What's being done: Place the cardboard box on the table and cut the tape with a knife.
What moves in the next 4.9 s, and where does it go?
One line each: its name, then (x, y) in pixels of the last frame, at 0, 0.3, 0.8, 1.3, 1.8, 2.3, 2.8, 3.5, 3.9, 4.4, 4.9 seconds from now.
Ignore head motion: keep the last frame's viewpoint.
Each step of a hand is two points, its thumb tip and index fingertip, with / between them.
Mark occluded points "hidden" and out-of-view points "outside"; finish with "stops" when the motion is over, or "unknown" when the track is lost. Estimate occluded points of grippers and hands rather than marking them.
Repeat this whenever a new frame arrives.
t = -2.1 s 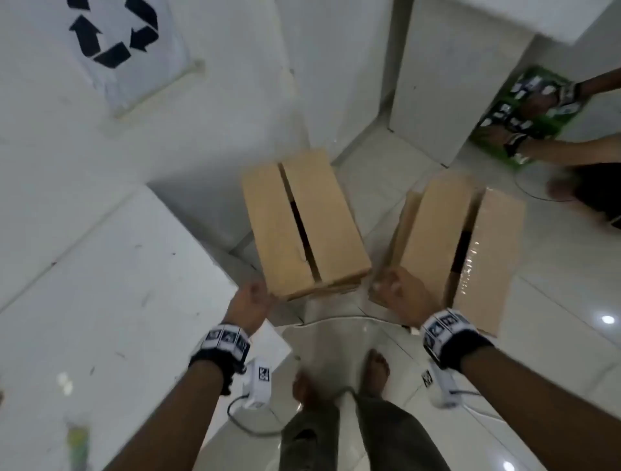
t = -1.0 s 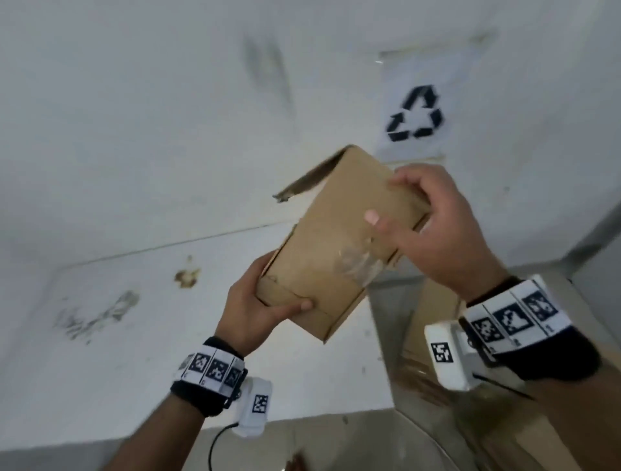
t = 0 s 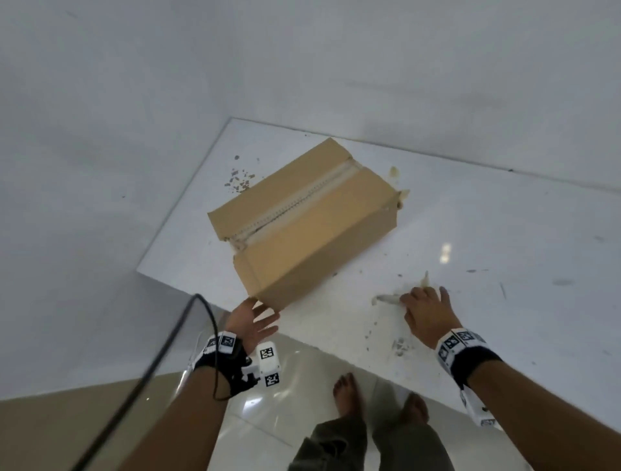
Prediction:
brown cardboard box marked 'Pito': (309, 221) (309, 220) (471, 289) (485, 288) stops
utility knife with green slider: (396, 299) (437, 243) (499, 245) (448, 274) (436, 261) (441, 265) (490, 293) (613, 342) outside outside (600, 346)
left hand: (256, 296)/(267, 292) (288, 257)/(266, 260) (412, 295)/(377, 231) (431, 309)/(389, 254) (429, 286)/(408, 239) (424, 284)/(404, 236) (448, 306)/(452, 280) (473, 317)/(455, 288) (535, 349)/(517, 310) (570, 348)/(516, 310) (548, 321)/(496, 296)
right hand: (411, 317)/(405, 304) (440, 248)/(434, 250) (532, 258)/(531, 281) (464, 278)/(479, 285) (452, 259)/(459, 259) (456, 260)/(470, 268) (512, 296)/(518, 307) outside outside outside outside

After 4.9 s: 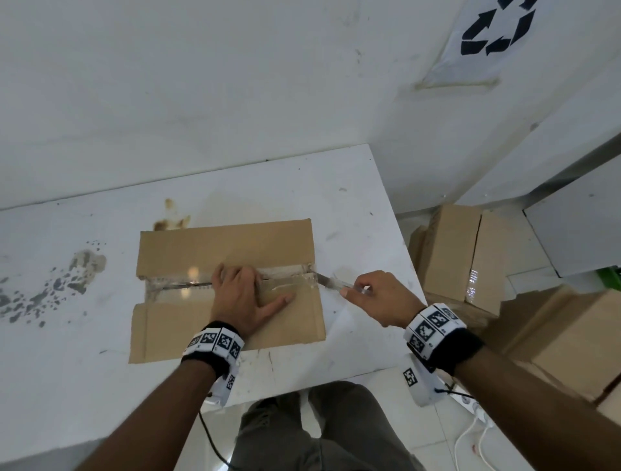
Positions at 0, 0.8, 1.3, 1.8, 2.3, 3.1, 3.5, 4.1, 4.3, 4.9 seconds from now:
brown cardboard box marked 'Pito': (228, 288) (228, 288) (228, 288) (225, 299) (217, 319) (210, 323) (178, 324) (166, 335) stops
utility knife with green slider: (340, 286) (341, 293) (337, 297) (290, 241) (247, 294) (264, 236) (271, 260) (250, 287) (256, 310) (264, 285)
left hand: (289, 293)/(255, 291) (282, 292)/(270, 246) (284, 275)/(271, 241) (230, 300)/(206, 272) (219, 313)/(152, 282) (206, 316)/(194, 263) (175, 317)/(188, 272) (194, 315)/(171, 294) (190, 311)/(168, 290) (268, 352)/(222, 310)
right hand: (343, 287)/(357, 301) (343, 294)/(346, 307) (336, 296)/(348, 310) (307, 249)/(311, 257) (273, 299)/(279, 300) (276, 230)/(288, 222) (281, 259)/(282, 272) (264, 282)/(273, 299) (277, 297)/(301, 306) (282, 281)/(303, 299)

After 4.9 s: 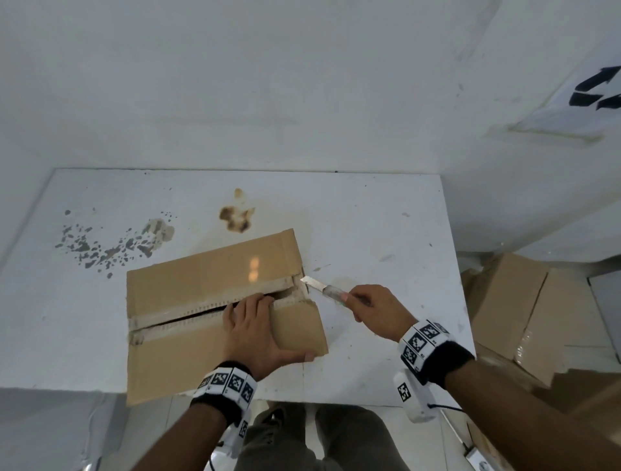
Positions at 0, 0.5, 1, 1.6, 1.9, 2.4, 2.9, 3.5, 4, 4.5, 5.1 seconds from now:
brown cardboard box marked 'Pito': (221, 313) (214, 303) (220, 295) (227, 257) (230, 285) (234, 222) (223, 249) (163, 240) (171, 240) (178, 222) (165, 226)
utility knife with green slider: (330, 290) (339, 307) (324, 295) (361, 280) (343, 281) stops
left hand: (315, 357)/(274, 304) (296, 361)/(260, 306) (302, 355)/(274, 304) (256, 320)/(259, 305) (233, 366)/(211, 310) (245, 241)/(224, 225) (188, 272)/(175, 235) (152, 278)/(139, 245) (149, 280)/(111, 228) (183, 244)/(135, 212) (161, 296)/(175, 248)
right hand: (340, 291)/(355, 314) (341, 316)/(346, 301) (327, 295)/(339, 292) (361, 304)/(361, 272) (335, 303)/(341, 289) (287, 258)/(314, 243) (250, 234)/(285, 215) (122, 284)/(124, 255) (194, 244)/(199, 228) (193, 257)/(220, 225) (195, 240)/(216, 202)

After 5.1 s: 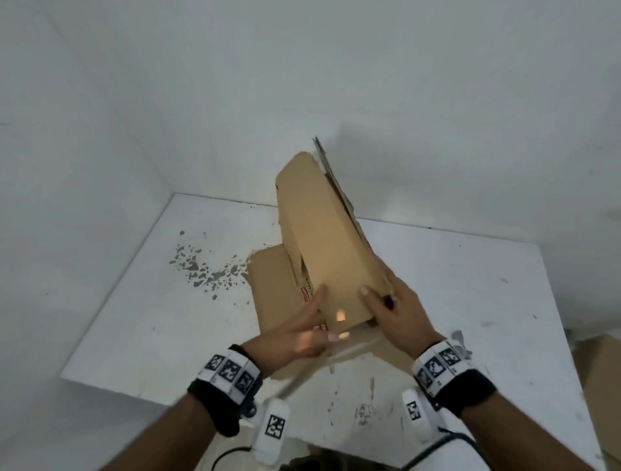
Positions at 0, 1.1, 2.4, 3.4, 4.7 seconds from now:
brown cardboard box marked 'Pito': (320, 267) (301, 306) (312, 298) (309, 298) (165, 286)
left hand: (341, 337)/(327, 288) (311, 405)/(307, 337) (271, 281)/(271, 250) (316, 368)/(277, 311) (185, 370)/(148, 339)
right hand: (361, 286)/(372, 253) (307, 290)/(323, 266) (336, 331)/(361, 302) (320, 293)/(333, 260) (211, 281)/(225, 248)

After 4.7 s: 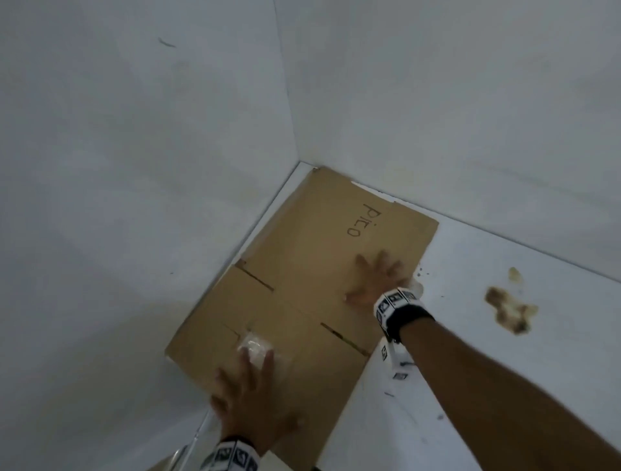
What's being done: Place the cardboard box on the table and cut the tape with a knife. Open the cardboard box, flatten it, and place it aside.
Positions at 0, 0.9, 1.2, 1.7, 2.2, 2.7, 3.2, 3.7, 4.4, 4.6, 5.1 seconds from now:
brown cardboard box marked 'Pito': (303, 301) (277, 282) stops
left hand: (309, 413)/(264, 350) outside outside outside unknown
right hand: (342, 294)/(361, 253) outside outside outside unknown

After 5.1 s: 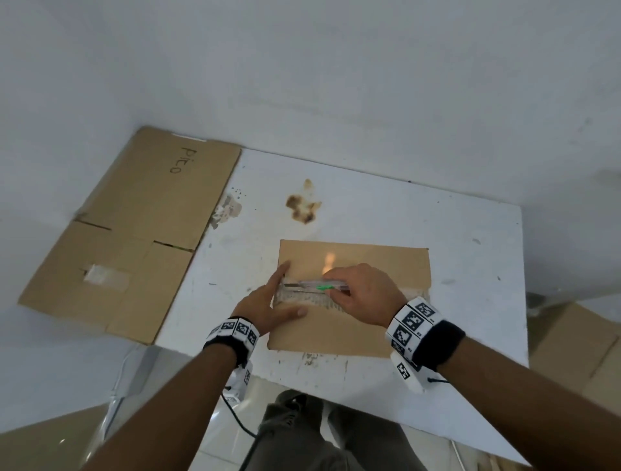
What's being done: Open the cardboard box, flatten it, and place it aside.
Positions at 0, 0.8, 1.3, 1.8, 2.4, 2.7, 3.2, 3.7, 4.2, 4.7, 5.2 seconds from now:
utility knife with green slider: (315, 286) (311, 295) (371, 295) (422, 303) (441, 307) (419, 311) (422, 322) (416, 320) (403, 293) (406, 292) (419, 320)
brown cardboard box with torn tape strip: (351, 297) (363, 304) (363, 304) (363, 304) (363, 304) (363, 304) (363, 304) (341, 296) (337, 274) (330, 300) (324, 296)
left hand: (306, 309)/(288, 260) (309, 310)/(298, 278) (326, 313)/(299, 277) (386, 325)/(361, 298) (412, 324)/(364, 302) (412, 329)/(380, 308) (387, 300)/(369, 306) (372, 284)/(358, 297) (336, 238)/(332, 251) (379, 306)/(366, 309) (369, 313)/(364, 278)
right hand: (327, 287)/(321, 278) (332, 297)/(320, 286) (396, 295)/(374, 289) (455, 305)/(431, 298) (476, 311)/(460, 309) (449, 321)/(432, 307) (450, 328)/(439, 319) (439, 325)/(437, 323) (438, 309)/(435, 300) (431, 303)/(430, 296) (439, 333)/(436, 331)

